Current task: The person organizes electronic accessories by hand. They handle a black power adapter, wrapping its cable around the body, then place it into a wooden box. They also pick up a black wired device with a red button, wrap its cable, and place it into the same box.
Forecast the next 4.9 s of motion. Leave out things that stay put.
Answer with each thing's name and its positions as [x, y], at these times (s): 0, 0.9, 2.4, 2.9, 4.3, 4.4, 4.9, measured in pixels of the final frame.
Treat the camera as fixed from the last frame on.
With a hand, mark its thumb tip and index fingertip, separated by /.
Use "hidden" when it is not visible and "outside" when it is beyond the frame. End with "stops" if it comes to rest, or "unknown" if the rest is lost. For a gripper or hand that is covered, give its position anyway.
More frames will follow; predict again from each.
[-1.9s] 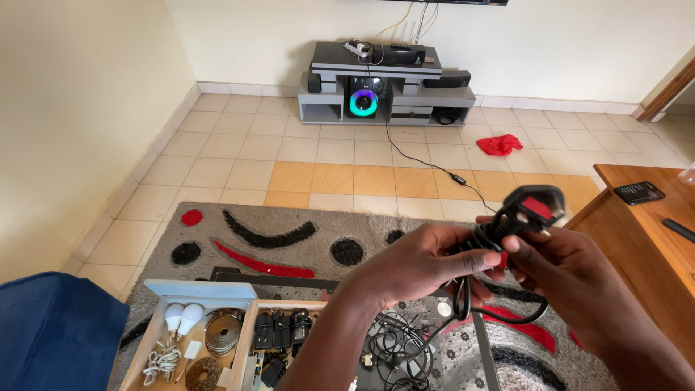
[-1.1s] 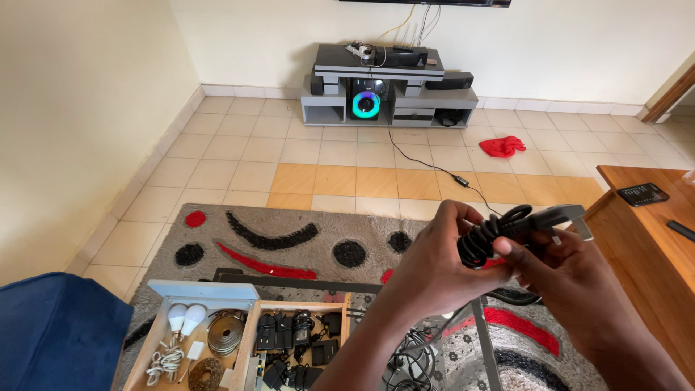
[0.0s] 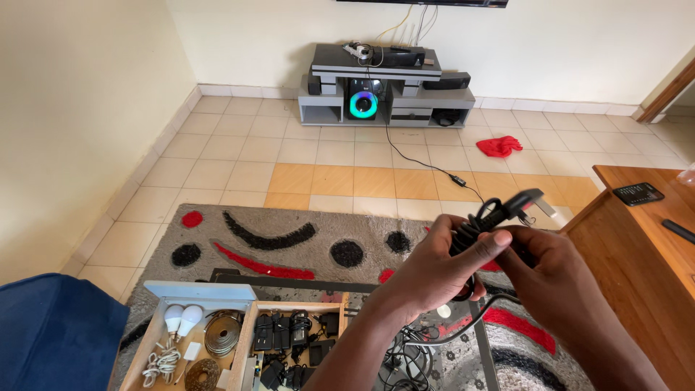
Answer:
black power cable with three-pin plug: [474, 231] [473, 240] [489, 255] [487, 252] [461, 228] [468, 222] [505, 230]
left hand: [491, 242]/[471, 240] [473, 231]/[481, 240] [521, 288]/[519, 262] [514, 267]/[506, 258] [459, 202]/[464, 201] [451, 197]/[462, 198] [483, 185]/[512, 203]
right hand: [493, 240]/[485, 241] [496, 248]/[492, 263] [503, 243]/[504, 271] [507, 242]/[520, 262] [494, 263]/[468, 241] [493, 267]/[459, 247] [484, 288]/[464, 322]

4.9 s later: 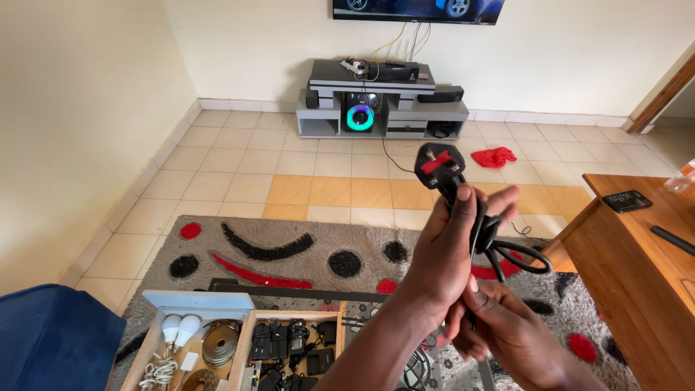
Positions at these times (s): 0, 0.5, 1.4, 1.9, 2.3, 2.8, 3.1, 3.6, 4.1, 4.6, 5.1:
black power cable with three-pin plug: [483, 231] [499, 248] [489, 216] [476, 209] [522, 169] [596, 146] [583, 159] [596, 182] [583, 185] [576, 188] [548, 194]
left hand: [459, 188]/[488, 206] [536, 254]/[533, 272] [505, 230]/[500, 216] [516, 200]/[485, 210] [579, 155]/[542, 157] [596, 129]/[585, 136] [625, 153]/[588, 150] [634, 182]/[603, 172] [630, 187]/[594, 180] [618, 182]/[587, 188] [583, 189]/[564, 204]
right hand: [468, 289]/[449, 321] [512, 273]/[516, 282] [533, 238]/[527, 231] [530, 247]/[516, 240] [631, 208]/[592, 216] [634, 197]/[607, 177] [641, 192]/[634, 181] [659, 155]/[637, 160] [632, 154]/[611, 156] [614, 172]/[596, 179] [650, 186]/[612, 194]

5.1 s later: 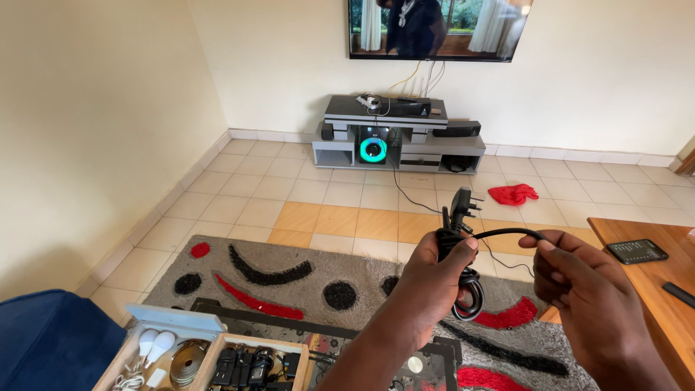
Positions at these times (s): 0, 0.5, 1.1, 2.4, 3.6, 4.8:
black power cable with three-pin plug: [453, 241] [453, 237] [482, 243] [489, 253] [478, 267] [477, 287]
left hand: [474, 240]/[469, 253] [469, 229]/[462, 226] [454, 204]/[499, 231] [479, 227]/[490, 244] [463, 241]/[467, 256] [491, 260]/[480, 262]
right hand: [555, 240]/[523, 246] [508, 274]/[487, 255] [494, 285]/[484, 273] [486, 278]/[491, 257] [508, 280]/[511, 269] [508, 275]/[501, 271]

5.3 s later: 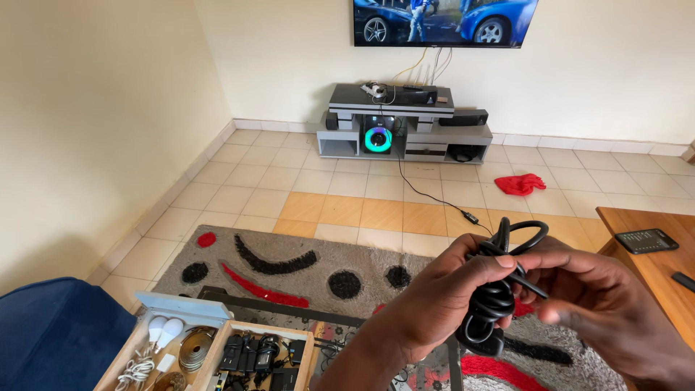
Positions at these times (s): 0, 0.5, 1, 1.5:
black power cable with three-pin plug: [492, 291] [512, 285] [506, 256] [499, 255]
left hand: [507, 256]/[506, 260] [514, 244]/[504, 249] [500, 218]/[533, 234] [491, 211]/[522, 232]
right hand: [539, 307]/[520, 266] [542, 260]/[529, 257] [538, 234]/[525, 228] [544, 240]/[519, 233]

